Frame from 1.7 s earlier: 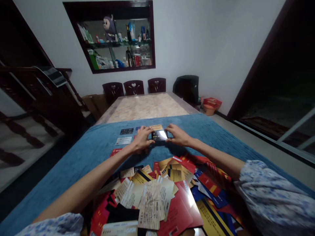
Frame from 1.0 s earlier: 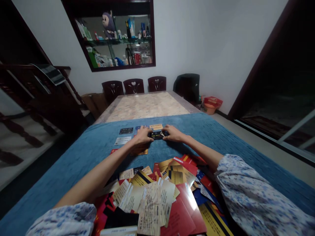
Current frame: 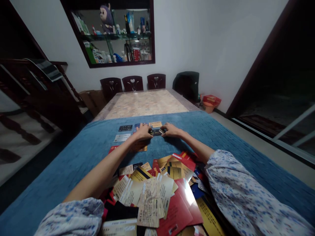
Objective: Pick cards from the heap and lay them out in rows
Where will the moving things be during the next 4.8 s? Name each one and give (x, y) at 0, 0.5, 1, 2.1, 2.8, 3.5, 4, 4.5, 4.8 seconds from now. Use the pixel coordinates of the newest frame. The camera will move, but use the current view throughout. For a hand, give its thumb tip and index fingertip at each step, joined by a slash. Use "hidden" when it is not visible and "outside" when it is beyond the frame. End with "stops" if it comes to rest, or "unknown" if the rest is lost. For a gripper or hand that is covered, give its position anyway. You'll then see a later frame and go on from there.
cream card with gold print: (149, 209) (149, 209) (149, 209) (153, 199) (162, 188) (165, 184) (167, 182) (163, 172) (163, 172)
left hand: (152, 137)/(152, 133) (152, 137)/(153, 130) (151, 138)/(154, 132) (142, 178)/(145, 180) (159, 200)/(158, 191) (161, 190)/(159, 194) (161, 189)/(161, 193) (148, 178)/(160, 169) (150, 175)/(155, 176)
right hand: (162, 136)/(160, 130) (163, 136)/(160, 130) (163, 138)/(159, 133) (164, 196)/(153, 192) (172, 186)/(165, 181) (172, 186)/(172, 185) (176, 185)/(171, 188) (180, 174)/(171, 176) (179, 168)/(169, 170)

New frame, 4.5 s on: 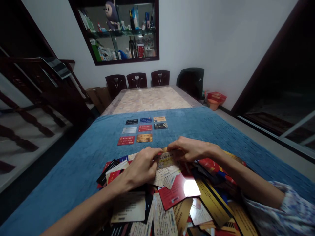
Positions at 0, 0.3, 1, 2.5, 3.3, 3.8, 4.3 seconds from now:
cream card with gold print: (166, 157) (167, 158) (163, 146) (161, 144) (164, 133) (162, 135) (162, 136)
left hand: (153, 161)/(165, 155) (156, 159)/(160, 160) (160, 154)/(154, 157) (153, 151)/(155, 138) (157, 139)/(160, 130) (158, 140)/(158, 134) (157, 141)/(158, 136)
right hand: (181, 158)/(174, 160) (180, 153)/(172, 155) (166, 153)/(163, 149) (173, 146)/(165, 139) (171, 139)/(166, 128) (169, 141)/(168, 135) (168, 141)/(167, 136)

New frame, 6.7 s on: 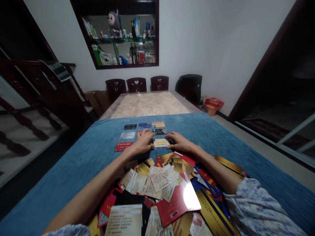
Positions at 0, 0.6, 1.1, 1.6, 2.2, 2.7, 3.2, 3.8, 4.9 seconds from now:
cream card with gold print: (164, 177) (164, 177) (164, 177) (164, 177) (163, 174) (161, 166) (160, 161) (162, 160) hidden
left hand: (152, 145)/(156, 137) (144, 143)/(148, 136) (158, 164)/(162, 160) (162, 191)/(161, 175) (158, 184)/(153, 179) (155, 172)/(151, 172) (157, 168)/(153, 167) (162, 169)/(161, 166) (181, 165)/(181, 157)
right hand: (168, 148)/(165, 140) (168, 137)/(165, 135) (165, 149)/(165, 153) (168, 163)/(166, 162) (170, 176)/(166, 171) (168, 165)/(163, 163) (183, 156)/(173, 156) (187, 157)/(180, 159) (190, 141)/(188, 142)

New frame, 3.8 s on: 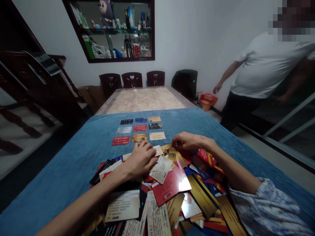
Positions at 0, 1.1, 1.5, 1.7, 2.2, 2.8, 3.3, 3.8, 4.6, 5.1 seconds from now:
red card with gold emblem: hidden (181, 141) (171, 144) (169, 141) (165, 141) (166, 146) (167, 148) (162, 139) (162, 137) (164, 130)
left hand: (157, 159)/(156, 157) (175, 155)/(175, 148) (171, 156)/(167, 151) (162, 148)/(163, 149) (156, 144)/(159, 144) (156, 147)/(160, 147) (156, 150)/(161, 150) (152, 141)/(157, 139) (152, 141)/(156, 134) (156, 141)/(159, 129)
right hand: (180, 148)/(174, 151) (183, 133)/(182, 134) (174, 137)/(170, 138) (172, 136)/(173, 140) (170, 138)/(172, 141) (177, 145)/(173, 145) (179, 146)/(172, 147) (172, 143)/(166, 137) (170, 140)/(166, 133) (171, 135)/(167, 127)

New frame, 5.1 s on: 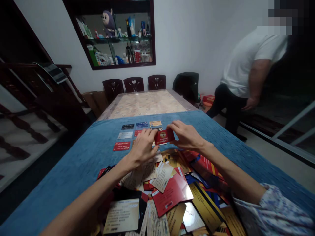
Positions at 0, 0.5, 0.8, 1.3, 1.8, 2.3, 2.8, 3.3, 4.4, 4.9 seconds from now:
red card with gold emblem: (164, 136) (167, 127) (168, 121) (169, 120) (170, 121) (170, 121) (170, 121) (170, 121) stops
left hand: (157, 146)/(159, 134) (160, 135)/(161, 124) (163, 128)/(164, 121) (166, 125)/(165, 120) (167, 125)/(166, 122) (166, 125)/(166, 123) (166, 124)/(166, 122) (165, 125)/(167, 121) (149, 163)/(147, 164) (148, 162)/(149, 165)
right hand: (172, 140)/(168, 132) (173, 132)/(169, 122) (175, 126)/(171, 118) (175, 123)/(172, 119) (175, 123)/(173, 120) (175, 123)/(173, 123) (176, 123)/(173, 120) (174, 123)/(170, 121) (157, 162)/(154, 157) unknown

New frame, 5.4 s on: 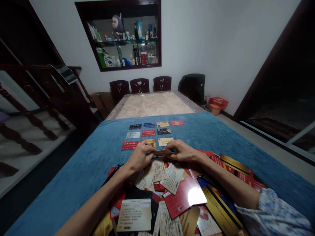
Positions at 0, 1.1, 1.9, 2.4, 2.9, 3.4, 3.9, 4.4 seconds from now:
cream card with gold print: (163, 152) (161, 147) (160, 146) (162, 142) (163, 140) (165, 139) (166, 141) (167, 142)
left hand: (152, 153)/(158, 153) (151, 149)/(156, 145) (151, 147)/(154, 145) (151, 149)/(155, 138) (155, 147)/(158, 136) (160, 145)/(161, 138) (161, 147)/(160, 143) (160, 147)/(160, 144)
right hand: (171, 156)/(166, 158) (168, 144)/(165, 145) (167, 148)/(163, 141) (168, 146)/(163, 137) (168, 145)/(165, 134) (171, 143)/(168, 135) (172, 145)/(169, 140) (172, 145)/(170, 141)

